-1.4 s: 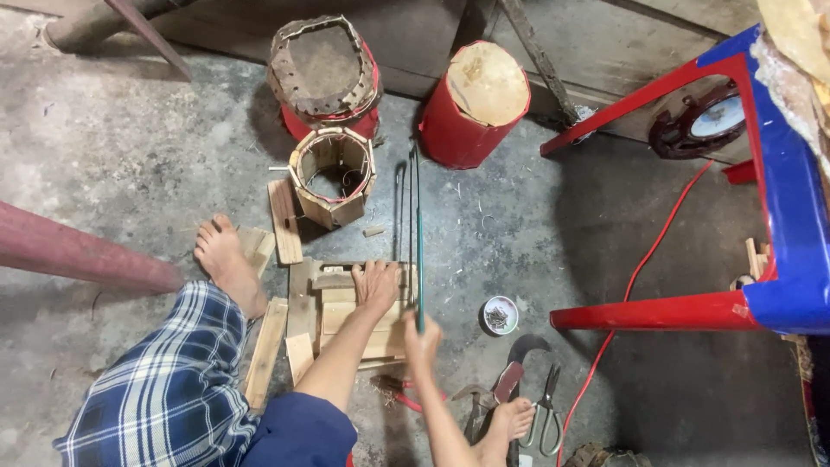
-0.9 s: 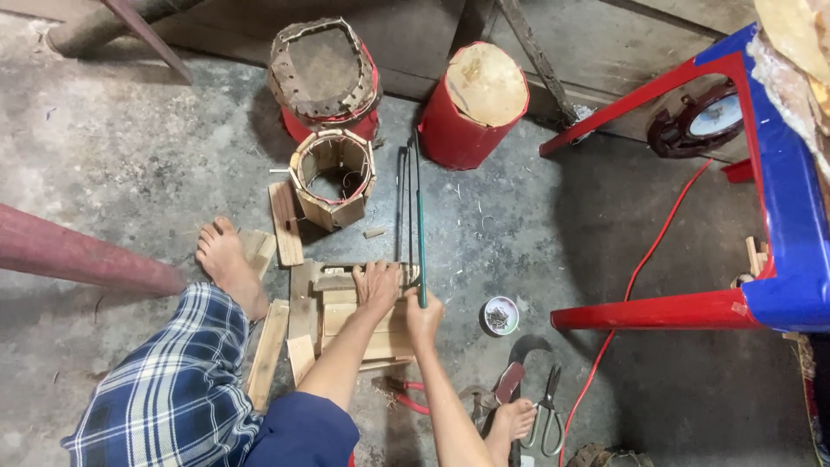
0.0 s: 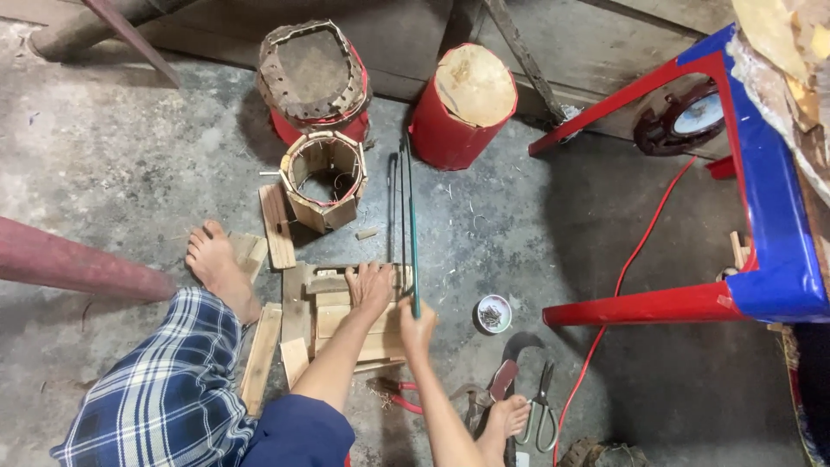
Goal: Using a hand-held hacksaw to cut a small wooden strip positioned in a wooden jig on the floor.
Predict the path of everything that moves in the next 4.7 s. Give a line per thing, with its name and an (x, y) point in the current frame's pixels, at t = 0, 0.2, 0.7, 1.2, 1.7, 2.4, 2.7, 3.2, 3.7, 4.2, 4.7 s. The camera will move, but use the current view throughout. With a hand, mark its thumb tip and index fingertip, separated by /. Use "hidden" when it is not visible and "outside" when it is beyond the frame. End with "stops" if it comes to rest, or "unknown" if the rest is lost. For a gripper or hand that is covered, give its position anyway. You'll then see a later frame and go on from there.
teal hacksaw: (414, 227) (412, 242) (412, 224) (414, 227) (414, 249) (414, 226) (410, 225) (413, 226) (412, 247) (412, 242) (423, 223)
right hand: (402, 300)/(396, 308) (402, 317)/(398, 325) (404, 296)/(397, 304) (404, 301)/(400, 313) (402, 323)/(395, 331) (405, 300)/(399, 305) (403, 301)/(398, 307) (405, 302)/(398, 307) (401, 325)/(394, 330) (402, 320)/(398, 325) (408, 300)/(398, 300)

